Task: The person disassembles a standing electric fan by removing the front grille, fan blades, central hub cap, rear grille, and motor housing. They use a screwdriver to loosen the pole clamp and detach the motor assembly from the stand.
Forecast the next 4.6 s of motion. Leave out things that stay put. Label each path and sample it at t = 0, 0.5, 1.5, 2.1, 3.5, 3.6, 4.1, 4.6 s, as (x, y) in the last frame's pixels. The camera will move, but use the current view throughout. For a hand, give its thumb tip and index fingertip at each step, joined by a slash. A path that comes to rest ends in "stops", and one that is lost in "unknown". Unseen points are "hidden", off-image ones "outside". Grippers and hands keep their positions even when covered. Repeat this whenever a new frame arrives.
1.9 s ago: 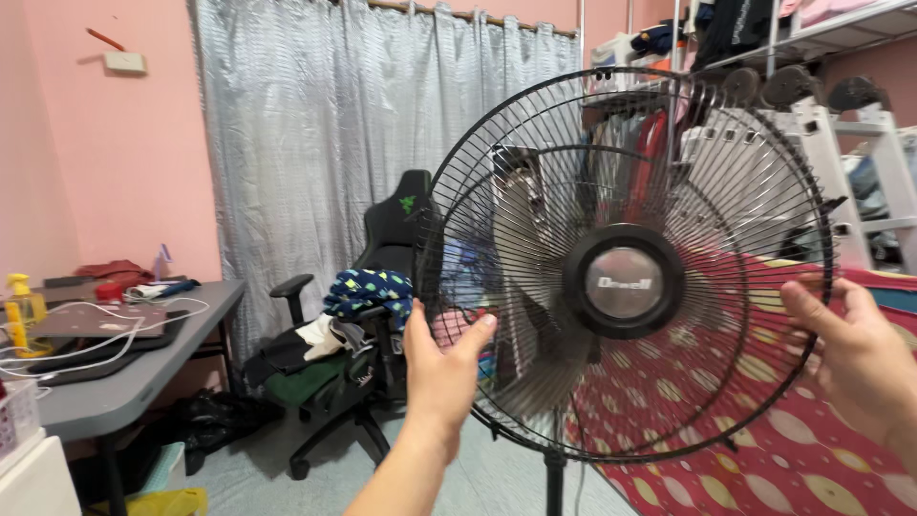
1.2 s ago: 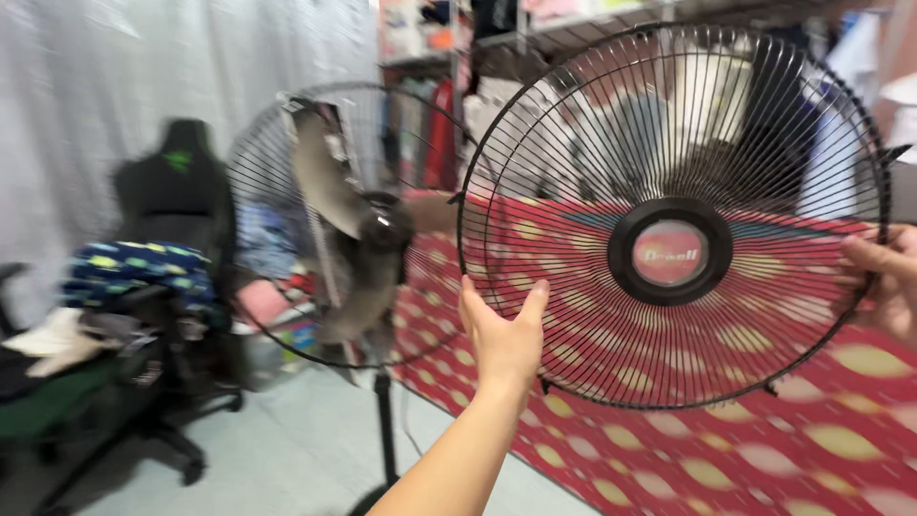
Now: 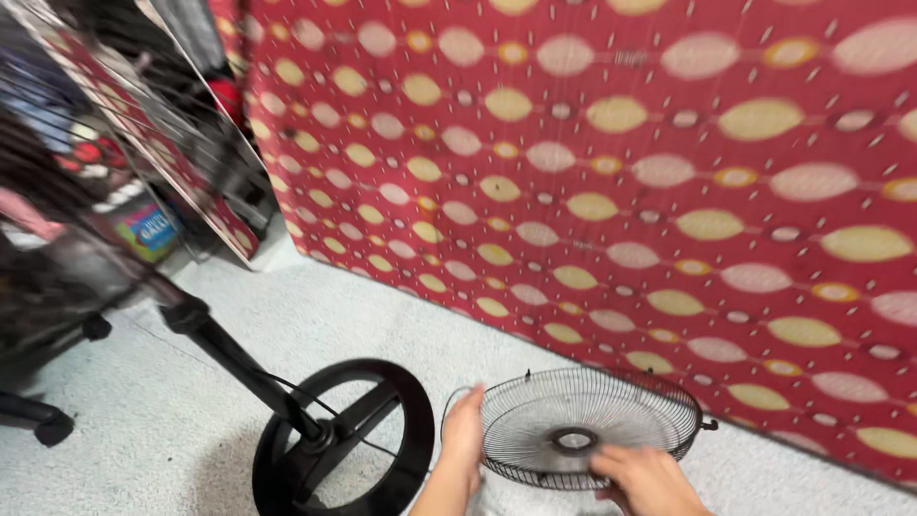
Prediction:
black wire front fan grille: (587, 427) (568, 416) (557, 482) hidden hidden hidden hidden hidden
left hand: (479, 384)/(490, 389) (513, 342)/(515, 346) (474, 346)/(505, 323) outside/(164, 429) outside outside outside outside
right hand: (604, 497)/(601, 470) (606, 513)/(598, 502) (681, 300)/(612, 295) outside/(549, 197) unknown

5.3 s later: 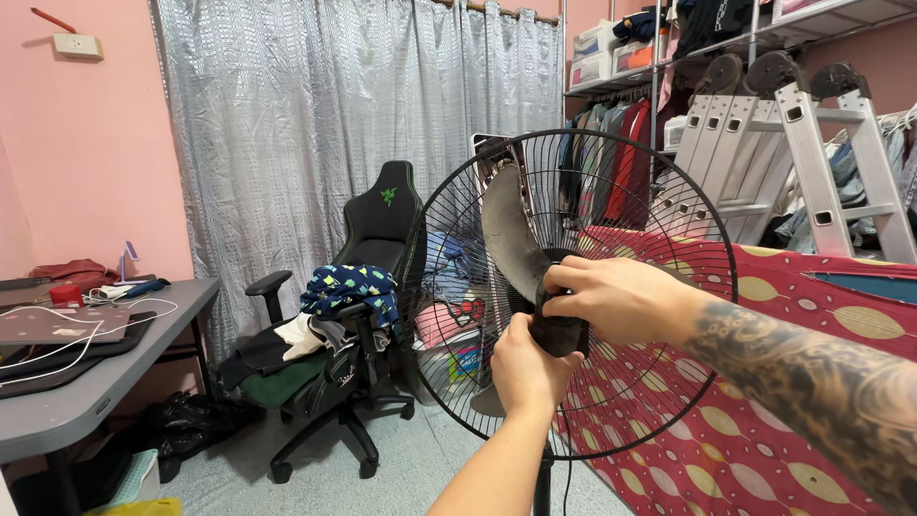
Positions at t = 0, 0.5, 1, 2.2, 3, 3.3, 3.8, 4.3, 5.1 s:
right hand: (596, 326)/(548, 313) (556, 313)/(590, 287) (576, 324)/(552, 299) (560, 316)/(586, 288) (576, 328)/(551, 303) (555, 322)/(574, 278) (571, 341)/(548, 329) (554, 313)/(576, 283) (550, 307)/(587, 291)

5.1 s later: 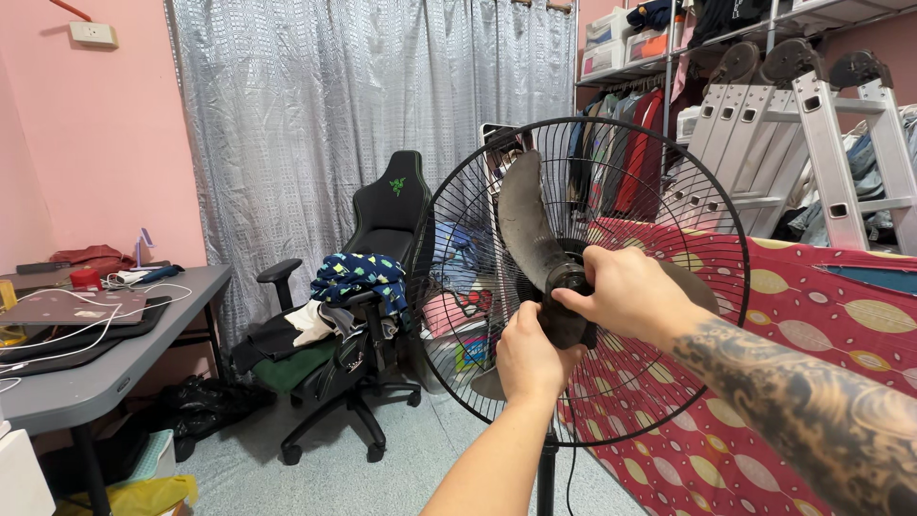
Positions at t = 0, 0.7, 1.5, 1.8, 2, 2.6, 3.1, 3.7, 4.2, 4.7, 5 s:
small black hub cap: (572, 281) (566, 294) (565, 298) (577, 297) (578, 294) (571, 302) (573, 301) (575, 299) (573, 305) (572, 304) (578, 294)
right hand: (559, 298)/(595, 283) (589, 325)/(553, 305) (585, 330)/(555, 315) (573, 321)/(577, 280) (565, 317)/(592, 277) (586, 328)/(562, 294) (589, 330)/(567, 283) (575, 325)/(579, 281) (587, 335)/(560, 290) (582, 326)/(566, 291) (561, 320)/(600, 284)

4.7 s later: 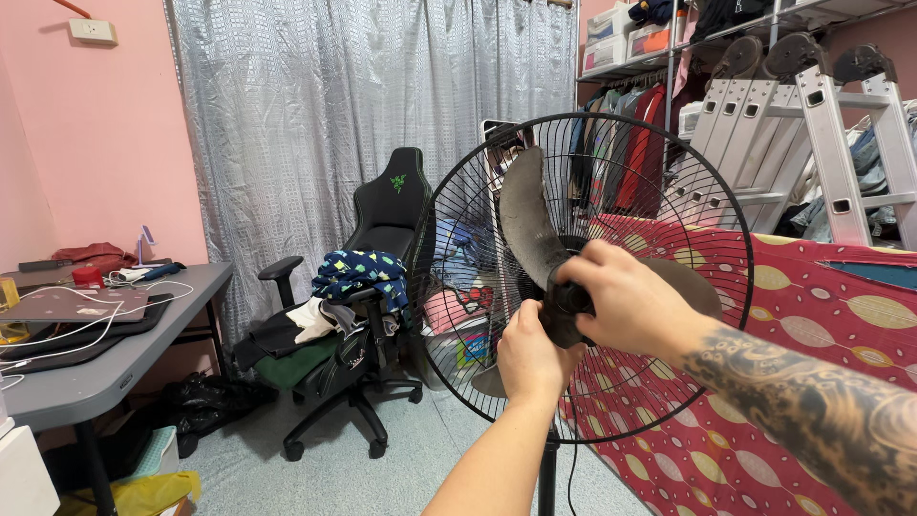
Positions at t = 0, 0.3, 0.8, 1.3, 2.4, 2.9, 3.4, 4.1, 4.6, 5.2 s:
right hand: (580, 319)/(564, 284) (560, 312)/(599, 277) (581, 332)/(557, 320) (558, 299)/(590, 276) (558, 312)/(580, 269) (575, 324)/(553, 301) (555, 312)/(560, 263) (562, 314)/(569, 277) (557, 281)/(595, 276) (584, 327)/(557, 308)

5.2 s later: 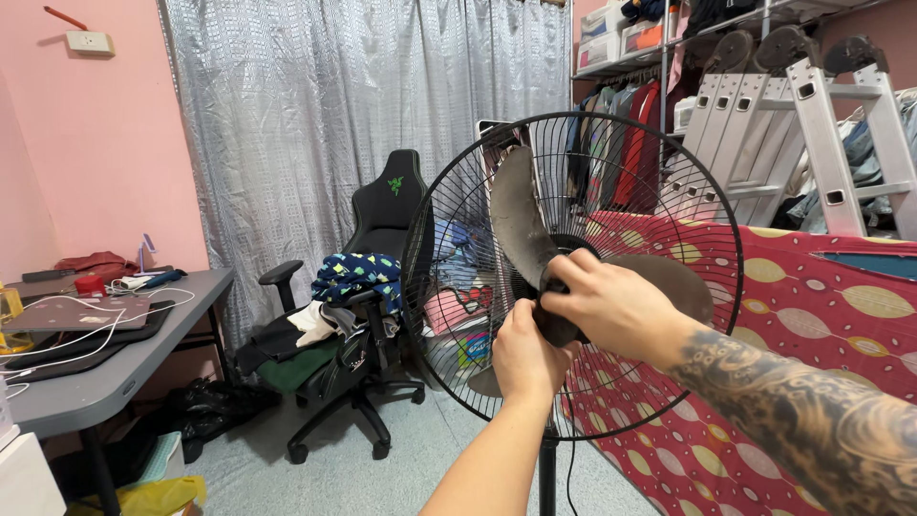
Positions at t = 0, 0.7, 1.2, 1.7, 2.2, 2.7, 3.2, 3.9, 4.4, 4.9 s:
small black hub cap: (559, 291) (573, 291) (581, 314) (629, 342) (728, 356) (808, 453) outside outside outside outside
left hand: (577, 349)/(536, 313) (573, 334)/(538, 309) (576, 344)/(534, 306) (608, 325)/(603, 320) (730, 356)/(723, 340) (776, 438)/(782, 431) outside outside outside outside/(748, 503)
right hand: (578, 321)/(551, 302) (582, 273)/(571, 289) (590, 301)/(588, 303) (627, 375)/(650, 325) (729, 383)/(744, 342) (799, 468)/(818, 433) outside outside outside outside

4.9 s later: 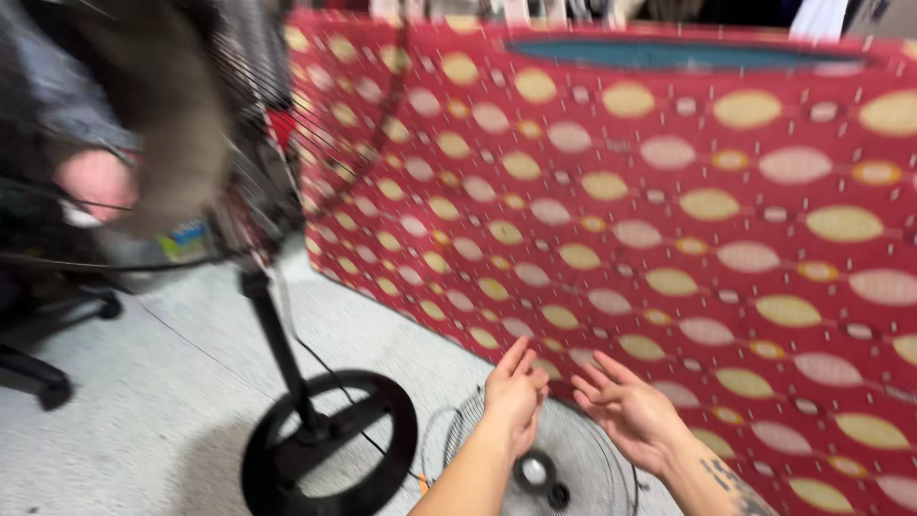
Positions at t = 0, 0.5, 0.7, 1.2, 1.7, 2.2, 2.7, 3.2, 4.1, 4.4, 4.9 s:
three-blade fan propeller: (150, 115) (150, 115) (150, 115) (150, 115) (145, 67) (171, 87) (187, 104) (182, 94) (447, 16) (589, 58) (626, 250)
left hand: (543, 377)/(524, 337) (414, 356)/(426, 329) (316, 342)/(331, 313) (194, 203)/(212, 194) (234, 133)/(224, 131) (249, 123)/(239, 126) (259, 127)/(243, 140) (252, 120)/(240, 123) (433, 78)/(420, 86) (552, 106)/(526, 108) (570, 240)/(567, 238)
right hand: (595, 395)/(592, 354) (593, 317)/(562, 305) (523, 286)/(494, 273) (348, 159)/(347, 131) (244, 139)/outside (260, 166)/(196, 53) (271, 172)/(207, 63) (267, 168)/(204, 50) (475, 109)/outside (592, 133)/(594, 23) (626, 285)/(634, 229)

